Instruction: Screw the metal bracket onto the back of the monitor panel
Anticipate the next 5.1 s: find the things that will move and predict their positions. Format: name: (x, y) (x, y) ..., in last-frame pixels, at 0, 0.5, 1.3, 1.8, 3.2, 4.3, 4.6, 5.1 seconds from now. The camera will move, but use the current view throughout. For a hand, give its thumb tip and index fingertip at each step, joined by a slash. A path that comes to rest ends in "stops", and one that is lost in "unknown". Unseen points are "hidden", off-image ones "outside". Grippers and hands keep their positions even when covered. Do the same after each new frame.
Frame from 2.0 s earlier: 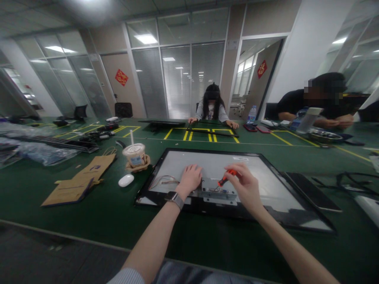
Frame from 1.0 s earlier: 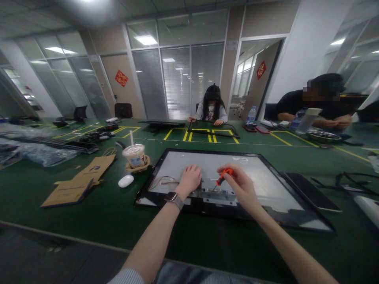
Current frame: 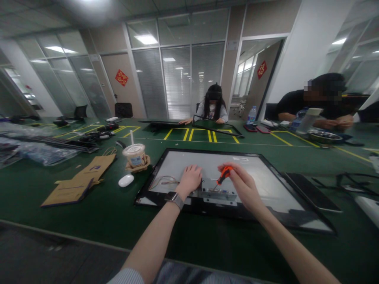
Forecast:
right hand: (230, 170)/(223, 166) (223, 175)/(223, 173) (227, 173)/(221, 166) (225, 175)/(222, 171) (229, 171)/(224, 164) stops

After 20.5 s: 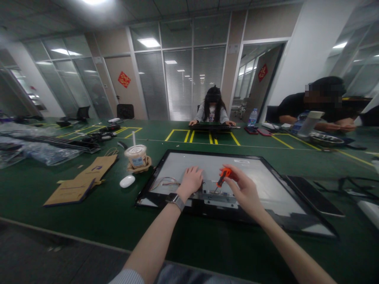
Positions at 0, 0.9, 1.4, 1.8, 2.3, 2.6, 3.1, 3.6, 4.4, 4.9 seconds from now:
orange and black screwdriver: (221, 180) (221, 181) (222, 181) (223, 182) (223, 181) (222, 181) (221, 179) (233, 174) stops
right hand: (226, 177)/(222, 167) (226, 178)/(222, 168) (227, 178)/(222, 169) (231, 178)/(223, 171) (228, 177)/(223, 169) (227, 178)/(222, 169) (224, 179)/(224, 160) (231, 174)/(237, 158) (229, 174)/(231, 162) (230, 173)/(232, 163)

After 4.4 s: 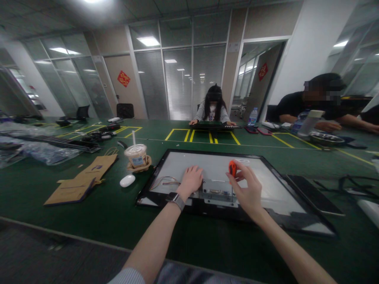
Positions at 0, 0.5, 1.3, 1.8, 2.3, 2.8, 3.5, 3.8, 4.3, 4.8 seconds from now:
orange and black screwdriver: (232, 174) (233, 175) (235, 178) (235, 179) (238, 180) (239, 181) (236, 179) (233, 181) (236, 181) (237, 180)
right hand: (229, 173)/(231, 161) (230, 173)/(233, 162) (236, 170)/(238, 166) (240, 167)/(234, 162) (234, 169)/(238, 169) (240, 169)/(239, 168) (242, 170)/(232, 166) (233, 173)/(227, 169) (236, 170)/(231, 167) (237, 172)/(235, 169)

